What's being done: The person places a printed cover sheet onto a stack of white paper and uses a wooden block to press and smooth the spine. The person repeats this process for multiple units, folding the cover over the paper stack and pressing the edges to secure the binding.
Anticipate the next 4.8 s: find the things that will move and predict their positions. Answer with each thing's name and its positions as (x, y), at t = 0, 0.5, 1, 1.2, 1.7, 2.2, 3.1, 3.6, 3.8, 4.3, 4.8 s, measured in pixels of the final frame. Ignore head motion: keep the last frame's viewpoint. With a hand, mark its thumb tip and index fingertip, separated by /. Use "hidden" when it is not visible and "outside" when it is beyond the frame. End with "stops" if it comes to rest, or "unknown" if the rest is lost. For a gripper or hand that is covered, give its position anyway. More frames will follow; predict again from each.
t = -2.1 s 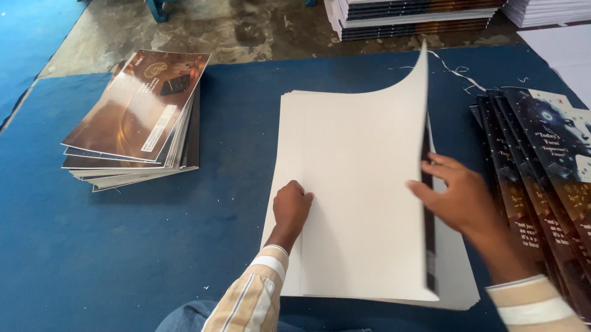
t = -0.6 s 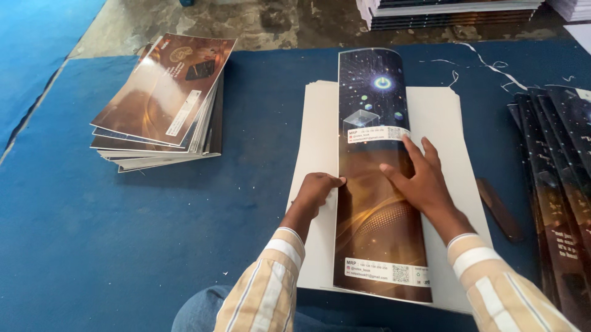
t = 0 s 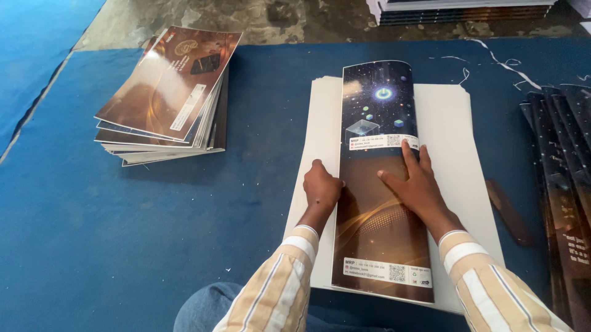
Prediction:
dark wooden block: (509, 212) (509, 212) (509, 212) (509, 212) (509, 212) (509, 212) (502, 202) (502, 188) (451, 172) (394, 216) (402, 212)
left hand: (341, 182)/(324, 171) (328, 178)/(324, 169) (327, 182)/(320, 166) (327, 183)/(319, 164) (339, 183)/(345, 169) (355, 207)/(353, 165) (353, 208)/(366, 164) (355, 208)/(365, 165) (354, 209)/(364, 166) (353, 207)/(359, 168) (358, 228)/(364, 163)
right hand: (380, 176)/(406, 141) (376, 177)/(401, 143) (373, 179)/(398, 145) (373, 180)/(397, 146) (372, 180)/(397, 147) (373, 180)/(396, 146) (508, 212)/(511, 194) (503, 198)/(510, 193) (461, 184)/(456, 167) (404, 226)/(395, 207) (409, 222)/(403, 202)

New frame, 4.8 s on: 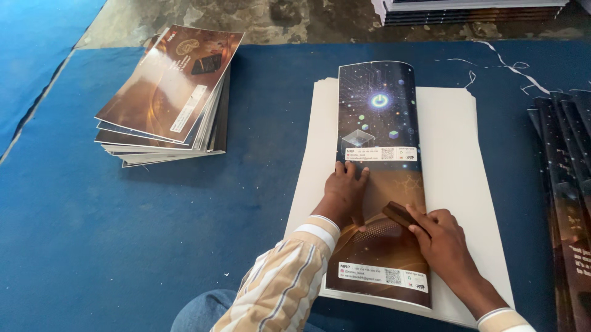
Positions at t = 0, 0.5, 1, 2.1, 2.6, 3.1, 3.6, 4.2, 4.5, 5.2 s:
printed blue and brown cover sheet: (379, 183) (378, 181) (379, 180) (379, 177) (381, 176) (380, 173) (381, 171) (378, 169) (378, 171) (381, 174)
dark wooden block: (405, 219) (411, 199) (415, 178) (415, 132) (413, 115) (411, 99) (413, 87) (413, 81) (410, 88) (413, 121)
right hand: (412, 228)/(407, 207) (418, 209)/(414, 190) (421, 187)/(417, 169) (419, 144)/(418, 128) (416, 127)/(416, 113) (415, 111)/(417, 98) (416, 98)/(419, 87) (414, 93)/(420, 82) (413, 101)/(417, 88) (416, 132)/(415, 116)

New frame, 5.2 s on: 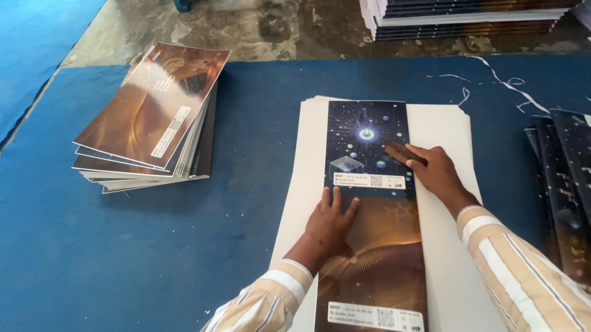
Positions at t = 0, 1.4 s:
dark wooden block: (404, 155) (406, 239)
right hand: (408, 162)/(407, 144) (412, 247)/(403, 226)

